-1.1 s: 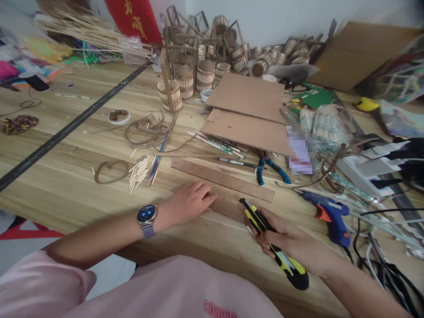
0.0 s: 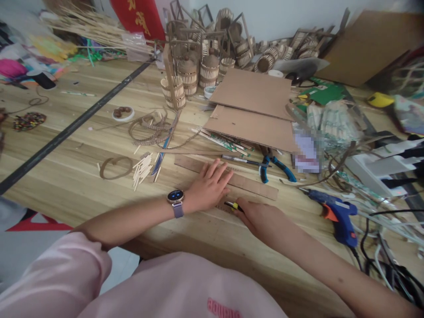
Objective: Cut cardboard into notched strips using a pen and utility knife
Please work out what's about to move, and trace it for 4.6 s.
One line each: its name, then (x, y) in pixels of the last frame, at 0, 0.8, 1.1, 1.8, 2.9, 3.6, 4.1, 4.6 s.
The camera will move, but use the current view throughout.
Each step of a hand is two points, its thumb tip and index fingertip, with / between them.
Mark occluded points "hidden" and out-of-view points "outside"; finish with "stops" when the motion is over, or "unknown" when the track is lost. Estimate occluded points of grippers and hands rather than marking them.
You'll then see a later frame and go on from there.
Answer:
yellow and black utility knife: (241, 210) (229, 207) (226, 207) (233, 209) (252, 219) (268, 225) (280, 230) (292, 236)
right hand: (237, 211)/(239, 213) (249, 212)/(234, 209) (249, 212)/(233, 207) (254, 213)/(241, 214) (274, 221)/(253, 213) (285, 226)/(261, 214) unknown

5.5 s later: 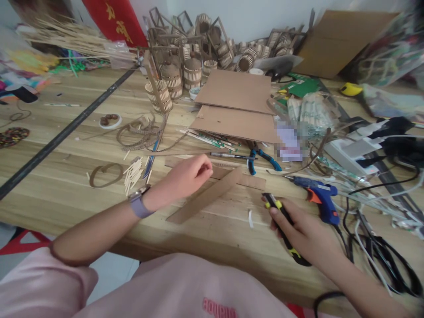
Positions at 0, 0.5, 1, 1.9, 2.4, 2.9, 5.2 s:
yellow and black utility knife: (285, 230) (266, 230) (244, 213) (216, 195) (216, 197) (220, 199) hidden
narrow corrugated cardboard strip: (207, 196) (213, 194) (211, 194) (208, 195) (209, 195) (211, 195) (218, 199)
left hand: (209, 172)/(207, 173) (223, 196)/(218, 190) (205, 198)/(199, 204) (216, 173)/(216, 156) stops
right hand: (271, 207)/(271, 216) (242, 208)/(244, 211) (239, 216)/(237, 209) (222, 198)/(223, 198) (237, 202)/(227, 200) (241, 205)/(232, 206) unknown

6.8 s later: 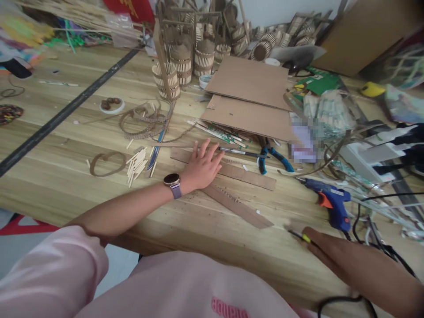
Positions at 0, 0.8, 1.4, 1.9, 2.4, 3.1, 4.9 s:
yellow and black utility knife: hidden (310, 221) (310, 221) (310, 221) (262, 209) (210, 197) (298, 210)
narrow corrugated cardboard strip: (225, 196) (225, 198) (222, 212) (225, 210) (236, 211) (217, 209) (238, 214)
left hand: (219, 165)/(223, 153) (208, 195)/(203, 199) (202, 210)/(199, 211) (199, 193)/(200, 190) (192, 220)/(203, 208) (200, 223)/(205, 211) (207, 210)/(208, 204)

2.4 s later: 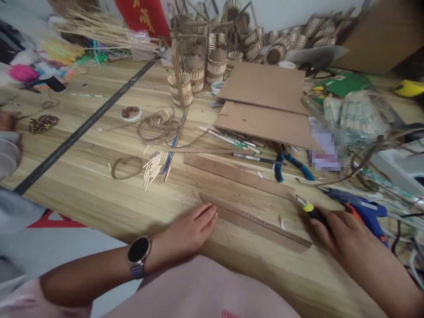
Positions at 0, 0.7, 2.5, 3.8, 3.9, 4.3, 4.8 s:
yellow and black utility knife: (280, 221) (224, 205) (323, 225) (341, 236) (341, 236) (341, 236) (350, 230)
narrow corrugated cardboard strip: (252, 221) (231, 218) (254, 224) (241, 218) (241, 218) (252, 221) (252, 219)
left hand: (205, 227)/(216, 216) (213, 231)/(218, 218) (221, 218)/(221, 211) (218, 208)/(216, 208) (221, 209)/(222, 210) (250, 248)/(255, 211) (243, 233)/(252, 210)

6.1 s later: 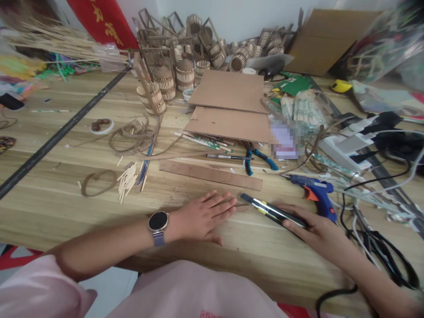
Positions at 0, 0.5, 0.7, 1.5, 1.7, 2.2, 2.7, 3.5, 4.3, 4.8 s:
yellow and black utility knife: (278, 215) (275, 210) (274, 209) (273, 205) (274, 204) (274, 210) (275, 221) (273, 227) (270, 232) (264, 236)
left hand: (224, 246)/(235, 209) (225, 243)/(235, 210) (225, 245)/(235, 209) (225, 243)/(235, 209) (225, 243)/(235, 210) (226, 236)/(235, 206) (227, 235)/(235, 206) (233, 239)/(237, 205) (228, 236)/(235, 206) (228, 237)/(234, 206)
right hand: (282, 219)/(274, 206) (277, 217)/(267, 200) (276, 216)/(265, 196) (277, 212)/(262, 196) (277, 210)/(263, 195) (279, 216)/(264, 199) (280, 227)/(266, 207) (276, 233)/(265, 210) (271, 239)/(261, 214) (266, 243)/(256, 217)

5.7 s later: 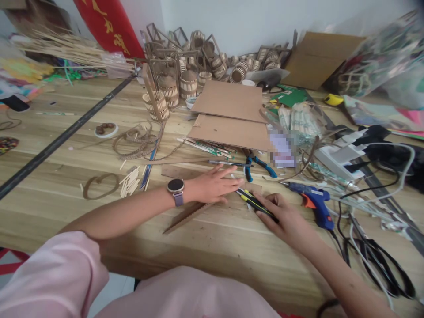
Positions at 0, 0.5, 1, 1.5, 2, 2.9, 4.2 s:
yellow and black utility knife: (259, 207) (259, 209) (254, 211) (252, 214) (251, 215) (243, 217) (238, 221)
left hand: (227, 203)/(241, 190) (224, 209)/(245, 189) (225, 209)/(243, 188) (220, 209)/(240, 191) (216, 208)/(239, 190) (216, 207)/(236, 194) (203, 211)/(232, 192)
right hand: (259, 211)/(251, 194) (260, 214)/(253, 196) (256, 217)/(250, 199) (255, 220)/(248, 202) (252, 220)/(245, 202) (244, 222)/(237, 202) (241, 228)/(235, 209)

